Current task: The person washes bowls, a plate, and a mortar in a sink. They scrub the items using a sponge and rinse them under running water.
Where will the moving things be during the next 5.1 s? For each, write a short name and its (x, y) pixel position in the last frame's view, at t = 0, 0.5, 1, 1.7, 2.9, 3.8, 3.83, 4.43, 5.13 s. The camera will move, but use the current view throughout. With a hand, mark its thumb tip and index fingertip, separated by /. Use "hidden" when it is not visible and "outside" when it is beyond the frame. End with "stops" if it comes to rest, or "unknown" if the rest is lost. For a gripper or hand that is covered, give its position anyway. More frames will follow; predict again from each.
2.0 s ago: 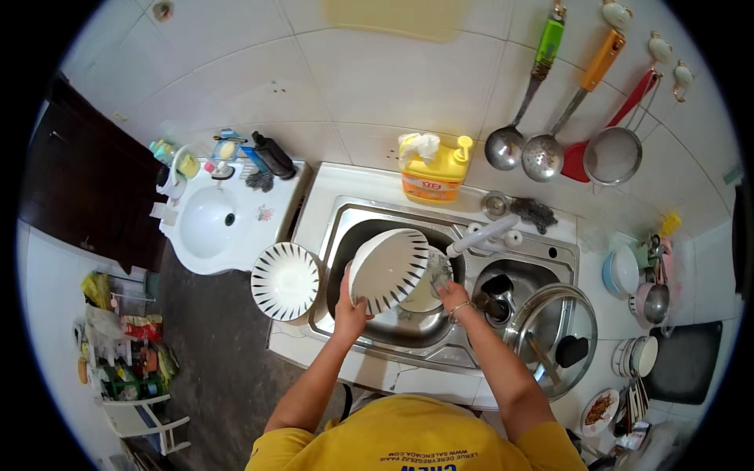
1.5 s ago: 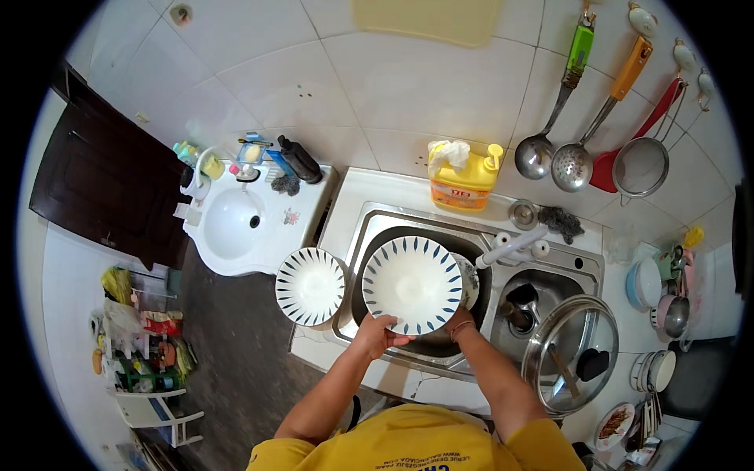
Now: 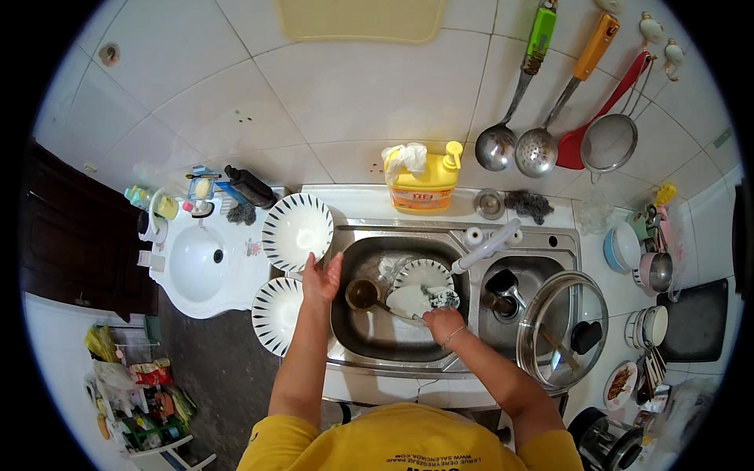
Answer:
white bowl with black ink painting: (421, 303) (420, 287) (423, 288) (409, 299) (417, 297) (409, 298) (411, 298) (424, 300) (432, 289)
gray scouring sponge: (434, 312) (421, 314) (405, 317) (421, 325) (423, 264) (424, 296) (417, 273) (474, 299) (415, 315)
left hand: (311, 254)/(326, 254) (409, 295)/(397, 288) (393, 290)/(406, 285) (374, 299)/(391, 299) (405, 298)/(410, 300) (374, 301)/(384, 293) (378, 302)/(387, 295) (376, 298)/(388, 290) (411, 292)/(409, 288)
right hand: (431, 325)/(430, 323) (419, 316)/(420, 312) (412, 327)/(410, 319) (429, 334)/(427, 327) (426, 292)/(419, 273) (425, 292)/(419, 273) (421, 296)/(414, 276) (470, 279)/(459, 280) (424, 331)/(420, 310)

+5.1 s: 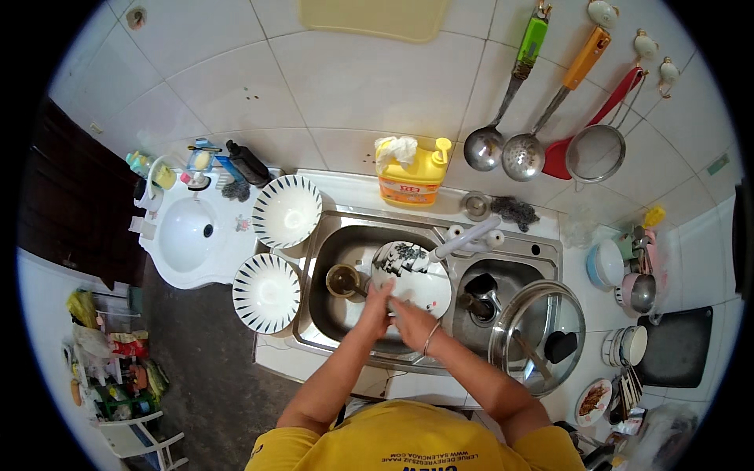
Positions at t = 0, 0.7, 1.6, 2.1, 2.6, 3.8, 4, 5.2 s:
white bowl with black ink painting: (411, 281) (406, 298) (395, 292) (391, 281) (394, 285) (419, 296) (425, 287) (412, 293)
gray scouring sponge: (391, 305) (412, 289) (431, 285) (407, 308) (405, 307) (449, 289) hidden hidden
left hand: (390, 281)/(389, 280) (372, 297)/(384, 294) (376, 300)/(368, 279) (359, 275)/(369, 274) (362, 277)/(379, 276) (411, 266)/(405, 249) (384, 261)/(395, 263) (387, 291)/(390, 294)
right hand: (399, 321)/(397, 301) (414, 314)/(408, 291) (429, 276)/(430, 272) (412, 325)/(403, 306) (413, 317)/(404, 309) (437, 288)/(431, 286) (464, 273)/(454, 271) (419, 260)/(421, 247)

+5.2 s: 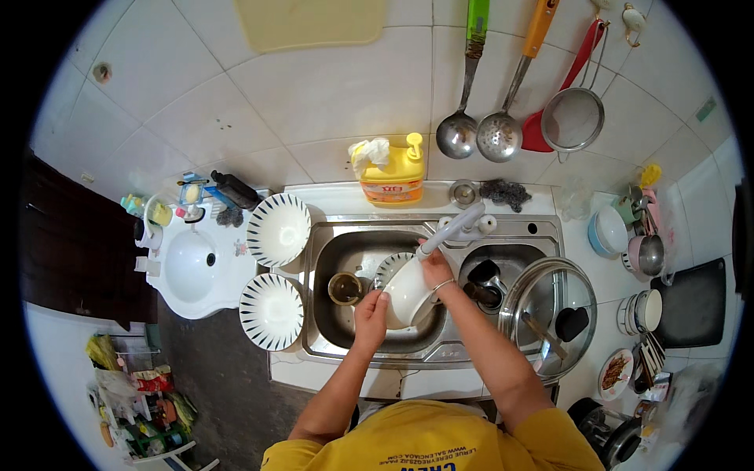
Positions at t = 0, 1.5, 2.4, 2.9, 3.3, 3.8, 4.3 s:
white bowl with black ink painting: (410, 292) (420, 289) (383, 269) (402, 285) (397, 291) (404, 253) (401, 281)
gray scouring sponge: hidden hidden (428, 296) (413, 274) (401, 257) (448, 271) hidden
left hand: (383, 294)/(388, 296) (375, 269)/(383, 271) (340, 283)/(353, 273) (358, 277)/(369, 276) (371, 283)/(374, 283) (371, 276)/(384, 263) (380, 279)/(383, 278)
right hand: (413, 258)/(413, 244) (448, 269)/(438, 268) (431, 266)/(418, 262) (430, 256)/(425, 258) (395, 259)/(403, 250) (447, 260)/(437, 256) (420, 259)/(421, 242)

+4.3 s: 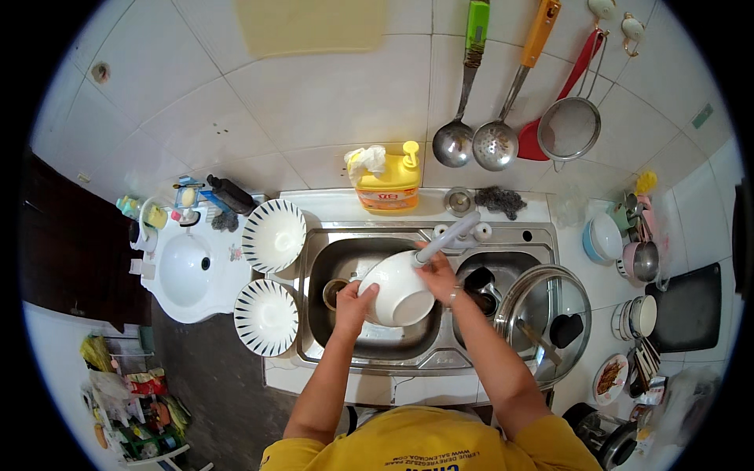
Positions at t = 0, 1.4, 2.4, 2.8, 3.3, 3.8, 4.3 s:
white bowl with black ink painting: (397, 288) (395, 296) (393, 300) (396, 299) (390, 293) (294, 304) (264, 321)
gray scouring sponge: hidden (415, 317) (419, 296) (437, 279) (429, 276) (423, 282) (418, 325)
left hand: (376, 286)/(379, 285) (363, 295)/(380, 297) (359, 298)/(374, 298) (364, 302)/(380, 304) (367, 315)/(365, 311) (294, 336)/(296, 336) (272, 346)/(279, 346)
right hand: (416, 266)/(417, 250) (423, 331)/(405, 319) (427, 314)/(419, 293) (435, 284)/(436, 272) (429, 284)/(431, 264) (426, 276)/(427, 267) (427, 311)/(423, 313)

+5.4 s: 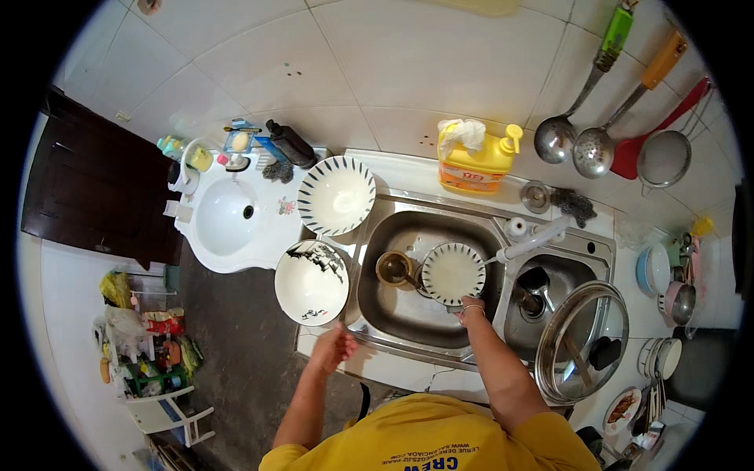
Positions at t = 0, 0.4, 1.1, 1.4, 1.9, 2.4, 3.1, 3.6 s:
smaller white bowl with blue rim stripes: (452, 273) (459, 270) (460, 257) (488, 265) (500, 279) (476, 261) (450, 281) (451, 273)
small brown mortar: (394, 268) (394, 268) (394, 268) (394, 268) (449, 259) (464, 264) (491, 272) (491, 272)
left hand: (341, 324)/(351, 337) (437, 303)/(440, 308) (437, 278)/(453, 281) (386, 281)/(384, 281) (439, 267)/(436, 251) (448, 271)/(447, 258) (419, 269)/(424, 267) (418, 269)/(426, 267)
right hand: (462, 297)/(463, 295) (478, 290)/(483, 293) (487, 277)/(494, 273) (504, 293)/(507, 292) (514, 311)/(515, 305) (486, 293)/(488, 290) (467, 317)/(459, 304) (459, 312)/(452, 303)

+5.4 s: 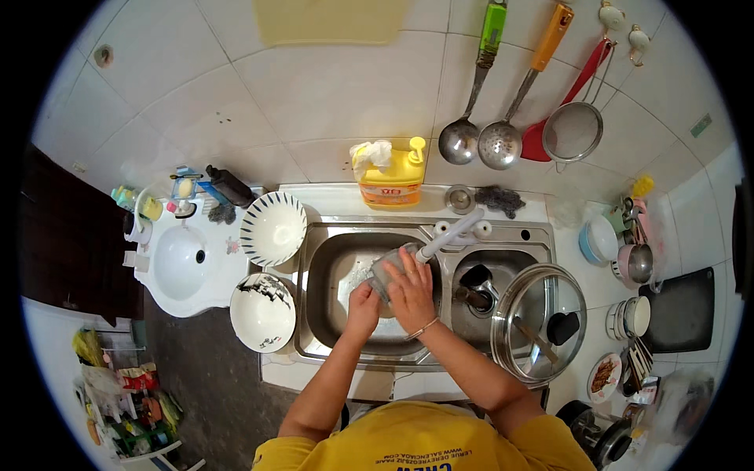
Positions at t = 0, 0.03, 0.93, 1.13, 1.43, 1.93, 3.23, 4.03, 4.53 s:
smaller white bowl with blue rim stripes: (396, 285) (397, 286) (409, 278) (427, 286) (424, 290) (400, 289) (396, 300) (412, 289) (405, 282)
gray scouring sponge: (386, 276) (391, 271) (448, 286) (444, 282) (468, 268) hidden hidden (456, 261) (435, 262)
left hand: (380, 286)/(387, 285) (382, 287)/(389, 287) (368, 275)/(385, 272) (412, 264)/(406, 246) (387, 266)/(401, 267) (375, 291)/(383, 294) (364, 301)/(373, 300) (373, 285)/(384, 283) (372, 286)/(382, 282)
right hand: (396, 286)/(393, 262) (403, 279)/(400, 259) (438, 281)/(429, 272) (432, 286)/(433, 276) (456, 262)/(447, 262) (404, 264)/(401, 250) (398, 277)/(394, 266) (446, 264)/(446, 259) (425, 273)/(427, 255)

